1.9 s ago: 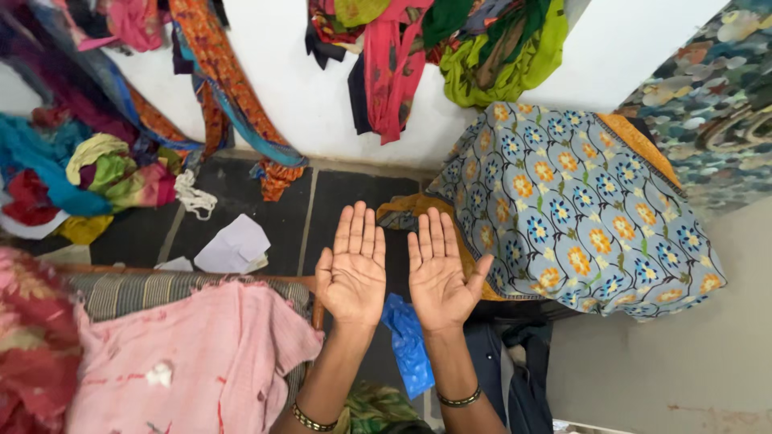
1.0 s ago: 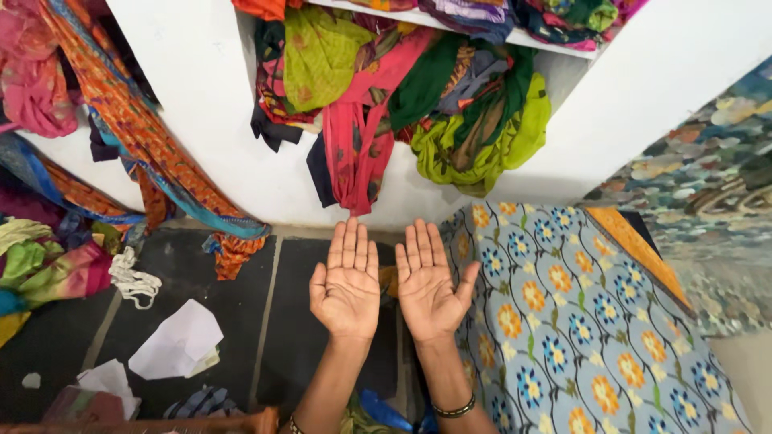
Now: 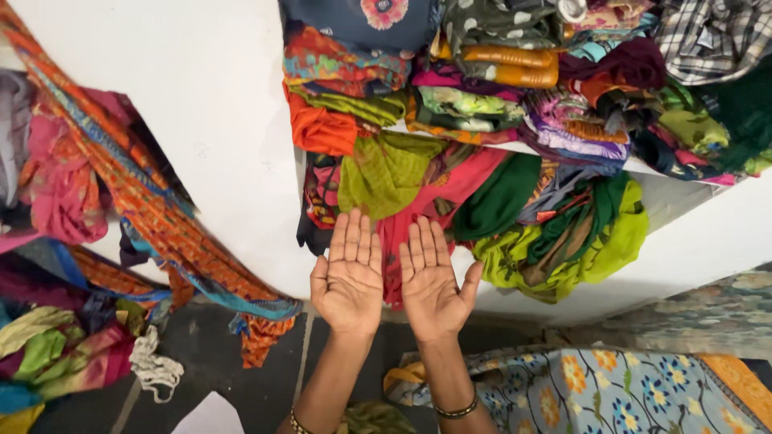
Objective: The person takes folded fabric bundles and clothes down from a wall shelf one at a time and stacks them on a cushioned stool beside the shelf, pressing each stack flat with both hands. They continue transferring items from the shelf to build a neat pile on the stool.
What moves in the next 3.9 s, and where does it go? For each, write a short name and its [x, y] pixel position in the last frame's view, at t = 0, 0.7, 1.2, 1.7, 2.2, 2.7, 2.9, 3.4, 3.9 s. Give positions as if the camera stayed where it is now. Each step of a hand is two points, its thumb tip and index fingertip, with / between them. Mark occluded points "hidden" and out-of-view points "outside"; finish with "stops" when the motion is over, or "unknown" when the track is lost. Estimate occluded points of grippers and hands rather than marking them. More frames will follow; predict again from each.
navy scarf with pink flowers: [362, 22] [362, 22] [362, 22] outside outside stops
left hand: [320, 256]/[343, 214] [380, 113]/[361, 60] [400, 73]/outside [364, 28]/outside [357, 22]/outside [369, 82]/[389, 24] [357, 78]/[375, 28] [354, 83]/[362, 55] [326, 85]/[316, 82]
right hand: [483, 259]/[433, 221] [480, 122]/[439, 83] [465, 91]/[425, 52] [447, 100]/[425, 67] [431, 80]/[416, 47] [374, 98]/[419, 44] [375, 92]/[404, 42] [383, 88]/[367, 35] [370, 82]/[359, 38]

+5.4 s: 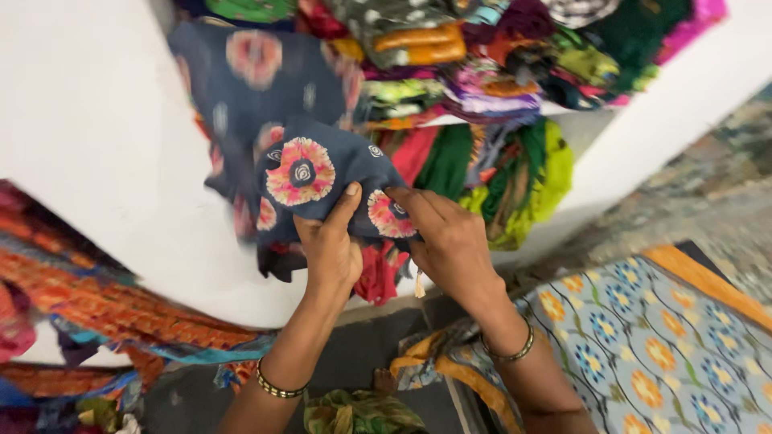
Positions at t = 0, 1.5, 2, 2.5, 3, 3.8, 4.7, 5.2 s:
navy scarf with pink flowers: [296, 145] [687, 276] [665, 312] [692, 344] [644, 314] [621, 320] [631, 313] [611, 319]
left hand: [356, 191]/[339, 173] [766, 297]/[760, 286] [651, 292]/[646, 294] [597, 357]/[614, 321] [581, 356]/[586, 327] [593, 307]/[576, 274] [567, 297]/[559, 274] [585, 304]/[550, 278]
right hand: [421, 234]/[392, 192] outside outside outside [637, 294]/[652, 286] [670, 369]/[686, 371] [616, 307]/[619, 301] [657, 350]/[664, 365]

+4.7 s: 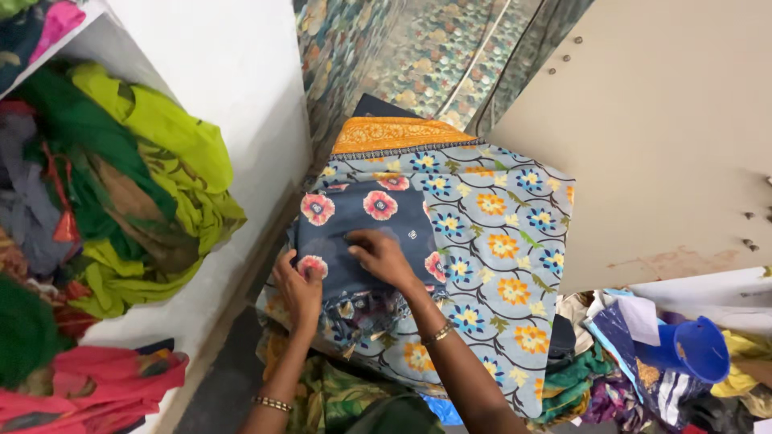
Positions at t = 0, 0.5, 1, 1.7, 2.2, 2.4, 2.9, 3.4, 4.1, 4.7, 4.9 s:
navy scarf with pink flowers: [368, 241] [364, 243] [360, 242] [360, 216] stops
left hand: [314, 266]/[291, 250] [337, 248]/[296, 243] [334, 250]/[307, 247] [361, 264]/[320, 242] [345, 233]/[335, 202] [345, 233]/[335, 203] [316, 214]/[304, 200] [114, 323]/[119, 261] outside unknown
right hand: [353, 248]/[354, 233] [411, 240]/[426, 236] [398, 226]/[415, 203] [361, 211]/[378, 181] [350, 229]/[389, 201] unknown

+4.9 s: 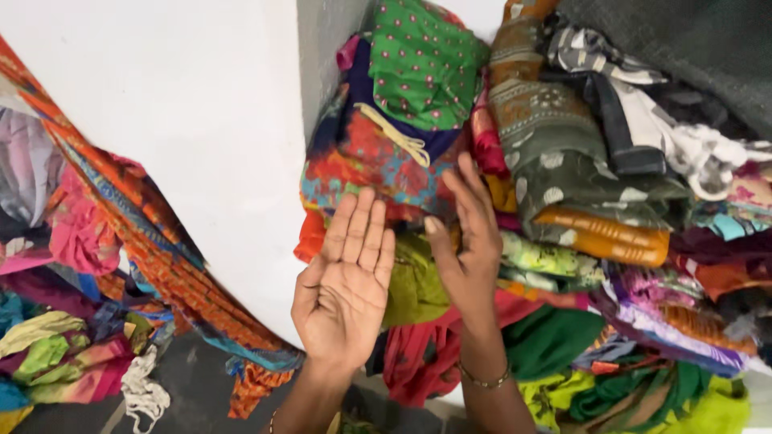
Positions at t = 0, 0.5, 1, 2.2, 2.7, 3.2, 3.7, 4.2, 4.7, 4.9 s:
green dotted and navy blouse bundle: [420, 72] [420, 72] [425, 50] [406, 205] [455, 320] outside outside outside outside outside
left hand: [319, 255]/[350, 196] [307, 193]/[373, 158] [312, 193]/[374, 158] [379, 242]/[358, 206] [406, 362]/[411, 332] outside outside outside outside outside
right hand: [428, 223]/[450, 173] [400, 145]/[421, 86] [446, 122]/[444, 78] [429, 336]/[416, 291] [474, 400]/[523, 330] outside outside outside outside outside

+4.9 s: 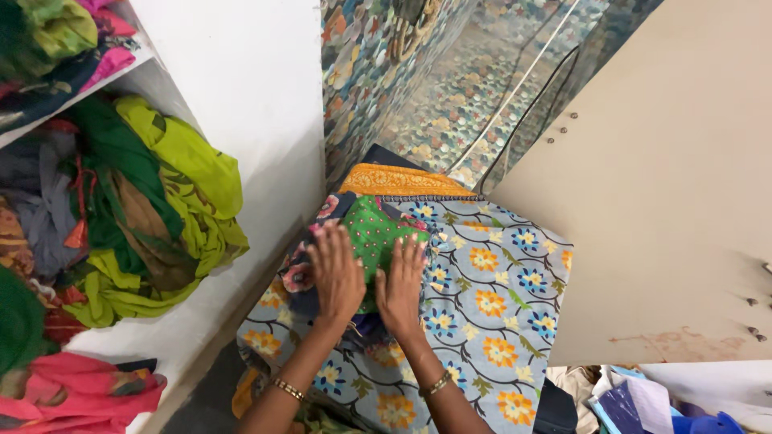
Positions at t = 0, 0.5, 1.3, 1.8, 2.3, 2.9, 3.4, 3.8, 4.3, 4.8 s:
left hand: [358, 261]/[339, 229] [365, 268]/[355, 240] [352, 261]/[346, 233] [191, 317]/[210, 265] outside outside unknown
right hand: [380, 271]/[402, 240] [370, 269]/[384, 243] [396, 258]/[400, 237] [339, 270]/[307, 247] [58, 402]/outside outside outside unknown

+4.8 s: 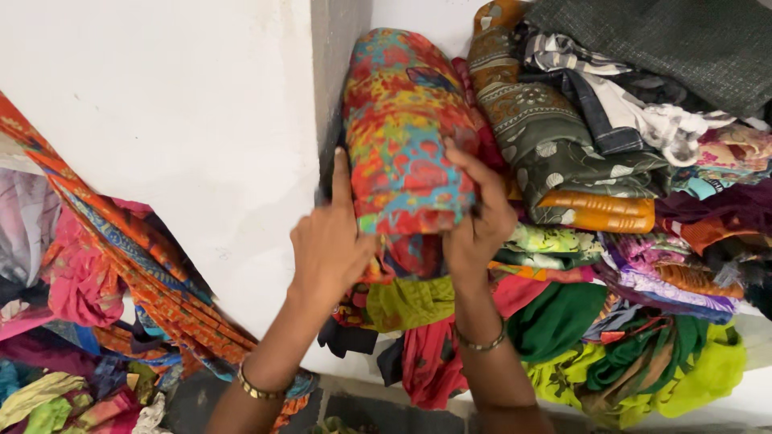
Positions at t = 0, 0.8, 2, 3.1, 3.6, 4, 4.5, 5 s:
red, yellow and blue printed fabric bundle: [408, 139] [406, 198] [580, 421] outside outside outside outside outside
left hand: [366, 236]/[328, 152] [374, 257]/[374, 232] outside/[533, 429] outside outside outside outside outside
right hand: [455, 186]/[457, 152] [461, 320]/[451, 289] outside outside outside outside outside outside

